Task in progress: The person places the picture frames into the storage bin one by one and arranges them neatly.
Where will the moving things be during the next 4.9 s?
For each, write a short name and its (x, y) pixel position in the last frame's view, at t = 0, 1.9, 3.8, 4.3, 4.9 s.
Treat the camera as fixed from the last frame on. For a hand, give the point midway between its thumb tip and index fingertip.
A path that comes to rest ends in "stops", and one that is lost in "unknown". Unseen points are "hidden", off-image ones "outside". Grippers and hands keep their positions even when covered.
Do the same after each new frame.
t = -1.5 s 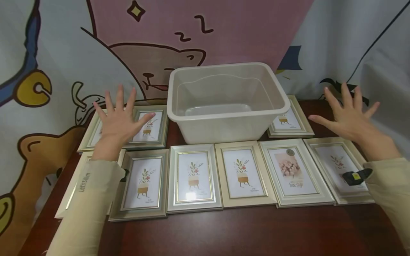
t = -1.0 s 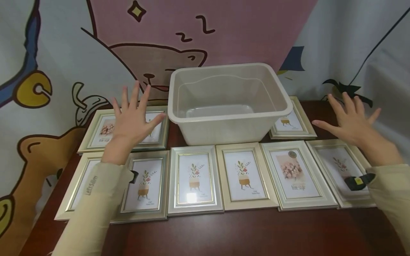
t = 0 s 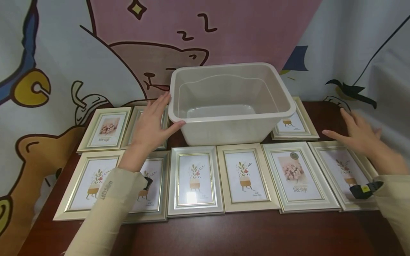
pale gold picture frame with potted plant print: (344, 174) (352, 169) hidden hidden hidden
right hand: (341, 118) (366, 130) unknown

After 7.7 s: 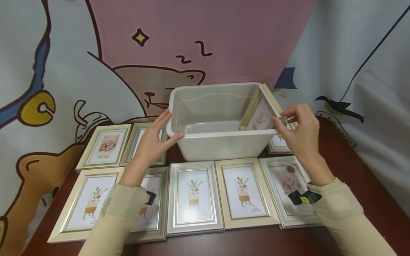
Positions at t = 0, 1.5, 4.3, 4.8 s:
pale gold picture frame with potted plant print: (262, 116) (270, 100) stops
white picture frame with pink bouquet photo: (290, 191) (293, 189) hidden (275, 77)
right hand: (283, 116) (306, 157) unknown

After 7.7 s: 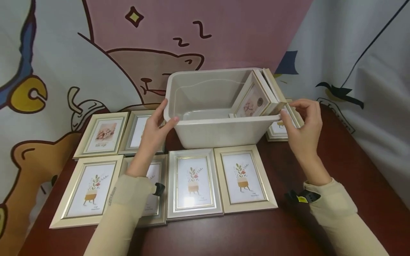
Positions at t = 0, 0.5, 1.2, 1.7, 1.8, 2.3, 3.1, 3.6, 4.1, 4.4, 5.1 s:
cream picture frame with potted plant print: (243, 178) (243, 178) (244, 178) (249, 179) (251, 178) (260, 165) (275, 90) (269, 54) (254, 82) (255, 93) (248, 102)
right hand: (293, 109) (276, 133) (259, 154) (267, 150) (272, 148) (294, 135) (338, 75) (328, 55) (289, 77) (279, 89) (271, 99)

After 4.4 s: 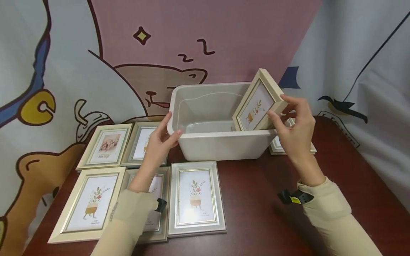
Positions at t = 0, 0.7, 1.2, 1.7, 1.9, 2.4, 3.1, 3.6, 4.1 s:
cream picture frame with potted plant print: (258, 106) (251, 114) (247, 116) stops
right hand: (281, 102) (273, 112) (265, 114) (268, 116) (276, 115) (297, 107) (298, 108) unknown

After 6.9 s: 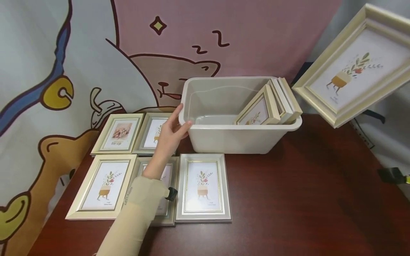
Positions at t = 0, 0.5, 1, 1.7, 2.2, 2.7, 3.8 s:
champagne picture frame with potted plant print: hidden hidden (316, 45) (273, 64) (256, 86) (252, 102) (255, 108)

